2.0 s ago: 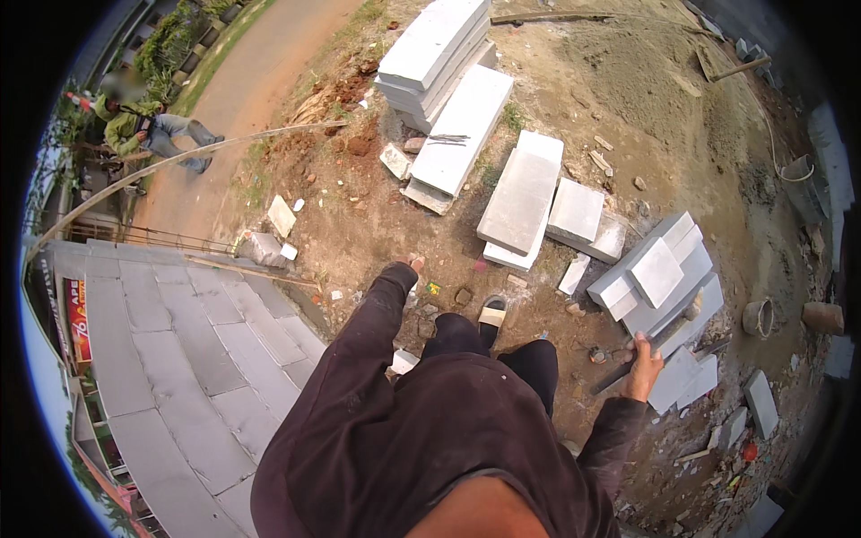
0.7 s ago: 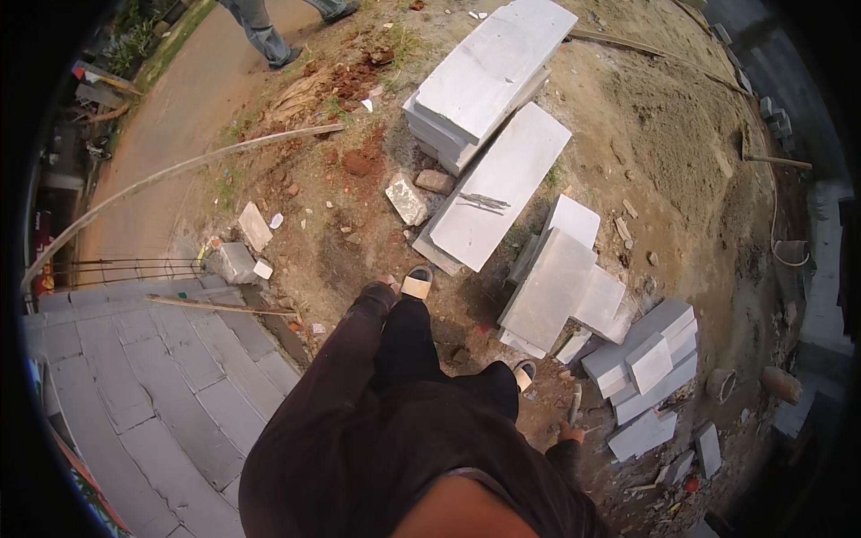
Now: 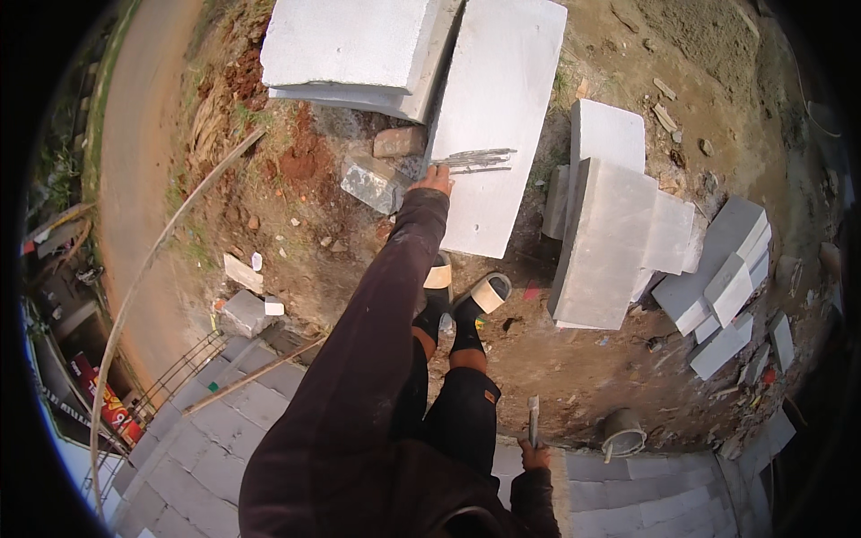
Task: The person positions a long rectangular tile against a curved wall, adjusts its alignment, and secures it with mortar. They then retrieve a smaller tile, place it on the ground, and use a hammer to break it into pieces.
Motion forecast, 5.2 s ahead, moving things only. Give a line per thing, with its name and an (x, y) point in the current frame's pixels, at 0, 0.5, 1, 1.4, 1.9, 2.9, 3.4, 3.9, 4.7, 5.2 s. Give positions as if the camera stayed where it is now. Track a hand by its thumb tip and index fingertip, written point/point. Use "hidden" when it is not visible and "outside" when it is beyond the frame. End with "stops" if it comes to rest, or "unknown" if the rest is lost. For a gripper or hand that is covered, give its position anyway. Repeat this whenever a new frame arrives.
hammer with gray handle: (533, 424) (552, 431) (544, 468) (406, 492) (460, 491) (455, 415) (442, 400) (479, 346) (466, 358) (462, 377)
short thin metal rod: (471, 171) (466, 211) (295, 248) (241, 207) (385, 259) (502, 300) (498, 302) (494, 306) (491, 300) (496, 294)
left hand: (453, 184)/(442, 171) (454, 244)/(445, 234) (278, 280)/(281, 257) (211, 254)/(225, 230) (407, 392)/(408, 359) (491, 326)/(494, 326) (490, 327)/(490, 323) (498, 315)/(497, 314) (494, 314)/(496, 310) (533, 304)/(551, 302)
right hand: (519, 441)/(526, 449) (540, 447)/(542, 454) (525, 490)/(541, 491) (386, 513)/(413, 510) (446, 502)/(447, 501) (448, 417)/(439, 420) (436, 404)/(428, 403) (476, 350)/(469, 343) (465, 357)/(462, 349) (466, 375)/(460, 368)

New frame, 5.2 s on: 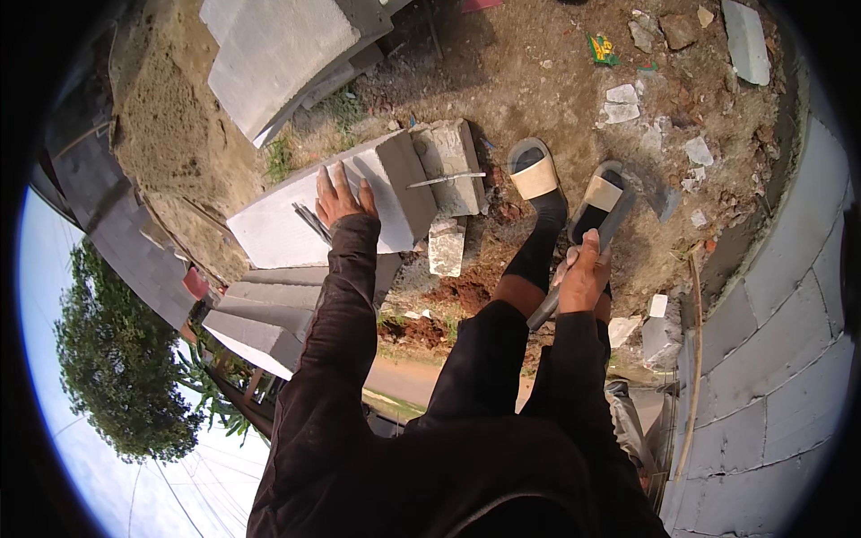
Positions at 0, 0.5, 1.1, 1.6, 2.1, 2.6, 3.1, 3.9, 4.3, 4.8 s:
hammer with gray handle: (607, 231) (587, 236) (500, 223) (552, 214) (588, 208) (513, 204) (591, 209) (578, 200) (550, 193) (571, 180)
short thin metal rod: (447, 179) (447, 179) (447, 179) (458, 177) (462, 173) (457, 171) (427, 176) stops
right hand: (590, 232)/(579, 240) (562, 236)/(555, 240) (488, 246)/(490, 241) (545, 230)/(541, 244) (573, 233)/(554, 223) (507, 222)/(514, 234) (561, 222)/(548, 223) (551, 206)/(540, 213) (541, 207)/(530, 213) (549, 188)/(535, 196)

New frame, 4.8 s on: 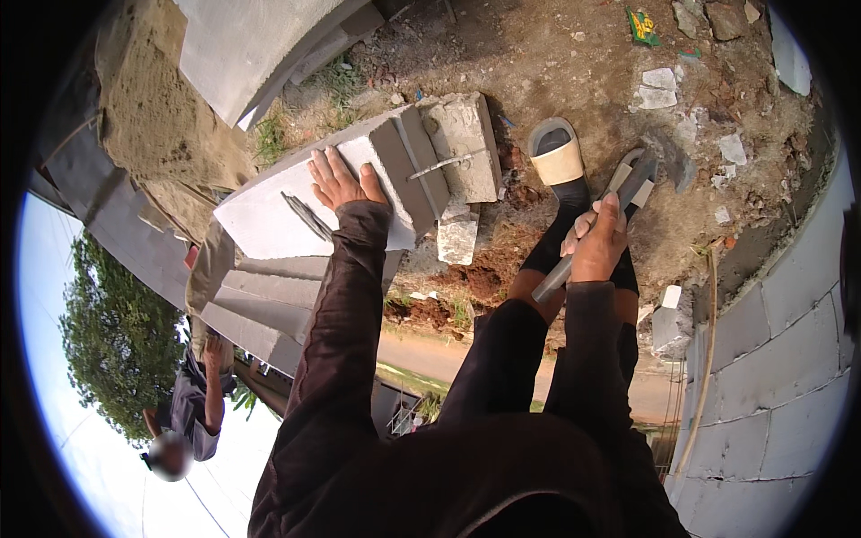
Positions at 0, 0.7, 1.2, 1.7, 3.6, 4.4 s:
hammer with gray handle: (620, 199) (596, 188) (524, 203) (512, 206) (547, 189) (529, 188)
right hand: (594, 208)/(573, 213) (576, 199)/(560, 205) (511, 220)/(511, 230) (515, 230)/(519, 241) (544, 201)/(527, 208) (520, 196)/(512, 212)

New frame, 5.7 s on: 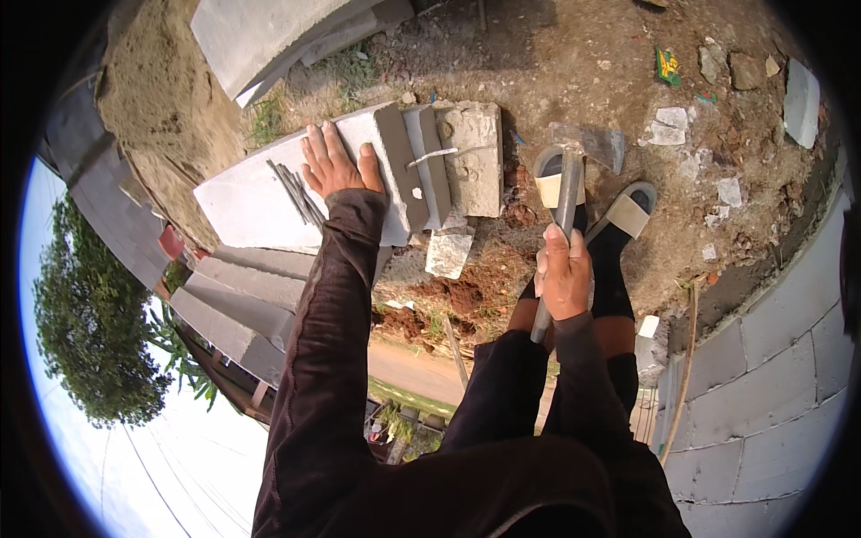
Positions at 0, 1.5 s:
hammer with gray handle: (566, 207) (118, 156)
left hand: (370, 148)/(326, 125) (257, 269)/(242, 263)
right hand: (548, 232)/(539, 245) (121, 192)/(116, 168)

